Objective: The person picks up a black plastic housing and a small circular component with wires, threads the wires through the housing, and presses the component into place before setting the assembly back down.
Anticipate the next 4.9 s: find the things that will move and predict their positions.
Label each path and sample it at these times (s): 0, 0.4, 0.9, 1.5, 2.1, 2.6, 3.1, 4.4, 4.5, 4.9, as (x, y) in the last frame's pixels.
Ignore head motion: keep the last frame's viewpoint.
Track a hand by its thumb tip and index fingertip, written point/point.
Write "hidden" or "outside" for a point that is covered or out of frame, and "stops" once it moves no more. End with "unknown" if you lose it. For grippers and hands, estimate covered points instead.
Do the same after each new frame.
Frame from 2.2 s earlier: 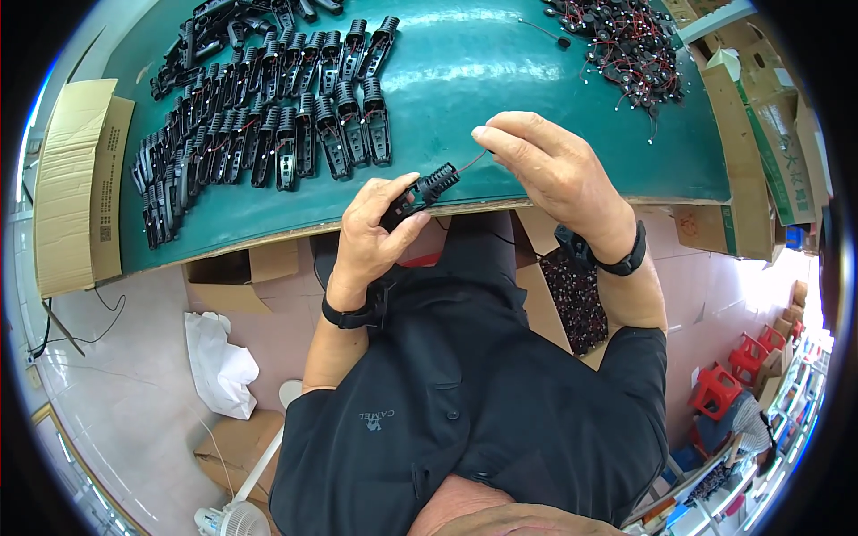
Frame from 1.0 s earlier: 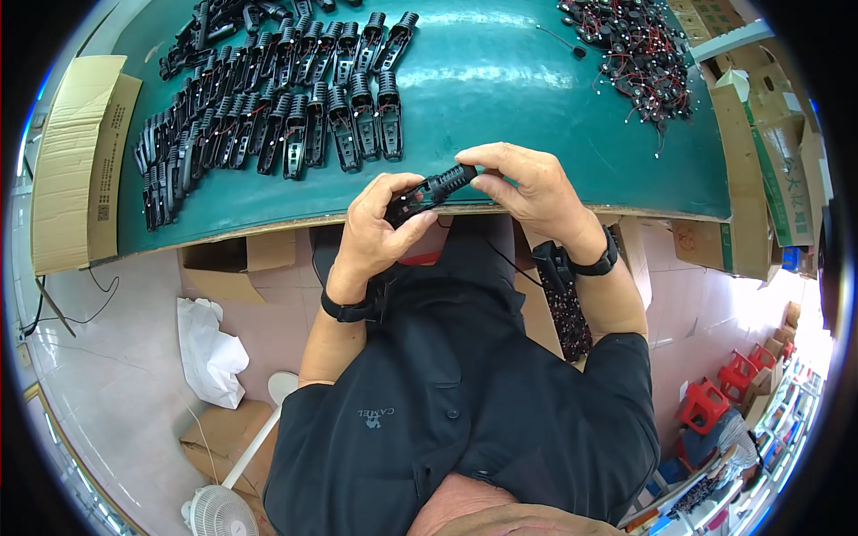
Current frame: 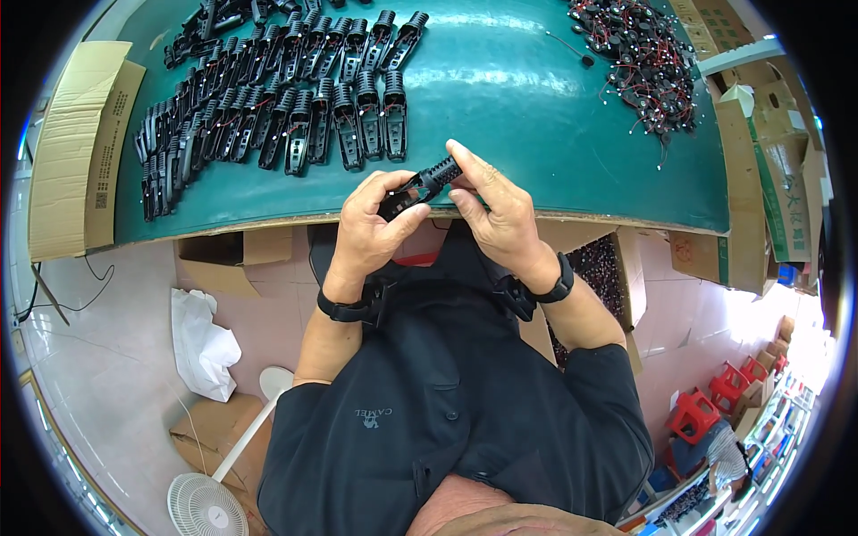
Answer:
black plastic housing with ribbed neck: (420, 188) (419, 188) (431, 177) (453, 153) (475, 128) (415, 114) stops
black plastic housing with ribbed neck: hidden hidden hidden hidden hidden hidden hidden outside outside (366, 135)
left hand: (426, 209)/(414, 177) (427, 209)/(414, 177) (420, 194)/(411, 157) (469, 136)/(481, 127) (468, 151)/(459, 104) (445, 179)/(426, 128) (387, 183)/(371, 155) (361, 176)/(343, 159) (358, 172)/(340, 158) (379, 180)/(367, 155)
right hand: (455, 192)/(455, 146) (447, 197)/(453, 148) (492, 173)/(495, 141) (524, 172)/(523, 156) (515, 171)/(516, 151) (451, 122)/(451, 81) (434, 121)/(435, 93) outside outside (412, 156)/(399, 124)

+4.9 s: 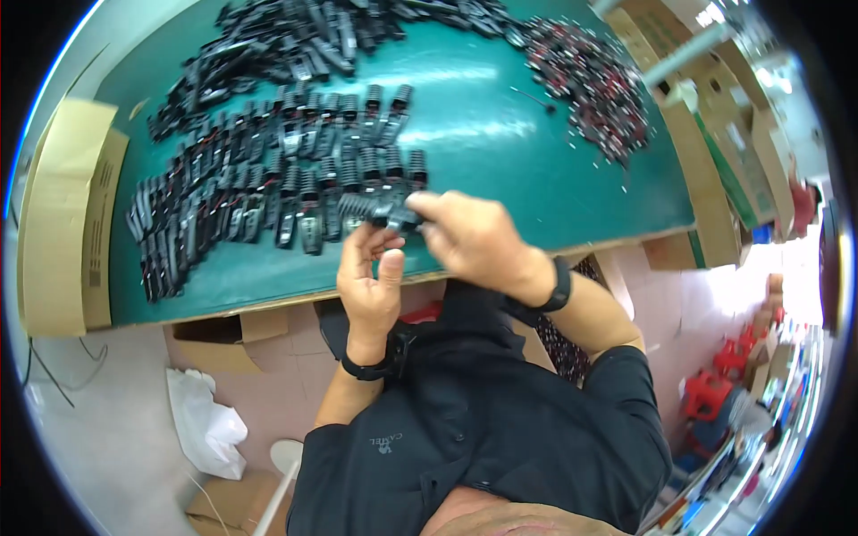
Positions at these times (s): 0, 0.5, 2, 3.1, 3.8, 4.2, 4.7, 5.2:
black plastic housing with ribbed neck: (382, 212) (428, 245) (446, 276) (450, 282) (460, 274) (465, 275) (464, 271) (461, 258)
small round black component with wires: (551, 109) (551, 111) (566, 262) (524, 265) (510, 253) (508, 257) (505, 254) hidden
left hand: (398, 252)/(382, 230) (451, 251)/(425, 224) (459, 293)/(456, 256) (460, 306)/(460, 264) (470, 294)/(459, 261) (472, 295)/(460, 264) (474, 291)/(460, 263) (471, 280)/(455, 251)
right hand: (426, 227)/(414, 201) (552, 119)/(555, 107) (561, 278)/(549, 255) (525, 272)/(510, 258) (510, 263)/(501, 242) (507, 264)/(501, 246) (509, 260)/(502, 243) (492, 269)/(493, 225)

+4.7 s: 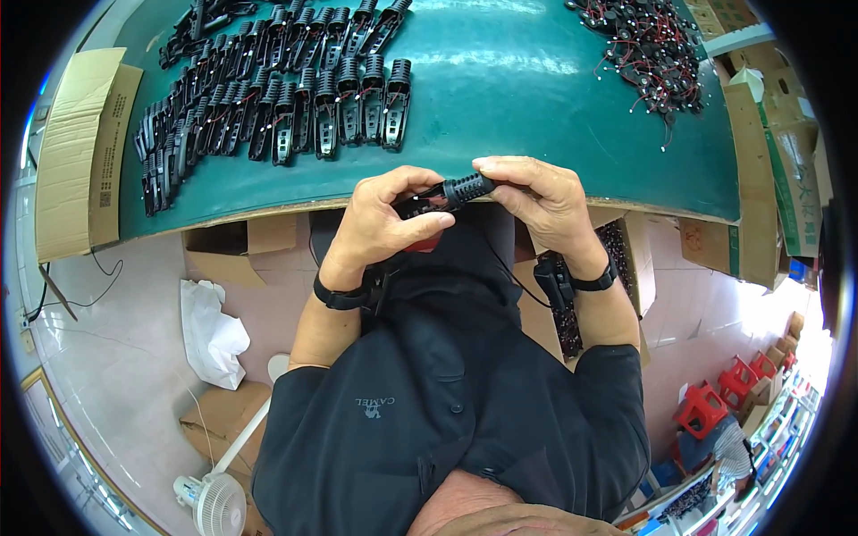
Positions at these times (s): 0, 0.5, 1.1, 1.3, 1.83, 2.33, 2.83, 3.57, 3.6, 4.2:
black plastic housing with ribbed neck: (437, 197) (437, 182) (434, 179) (445, 176) (499, 127) (493, 121) (460, 131) (153, 211) (154, 205) (172, 193)
left hand: (447, 222)/(438, 187) (446, 209)/(433, 174) (446, 204)/(435, 171) (445, 191)/(436, 150) (494, 121)/(516, 86) (489, 118)/(502, 92) (449, 150)/(442, 112) (150, 207)/(143, 209) (155, 201)/(148, 203) (177, 188)/(171, 188)
right hand: (494, 192)/(483, 169) (474, 201)/(477, 147) (467, 200)/(473, 145) (483, 180)/(486, 134) (512, 159)/(519, 130) (516, 153)/(515, 134) (538, 136)/(532, 122) (363, 150)/(360, 147) (331, 160)/(329, 158) (194, 194)/(208, 172)

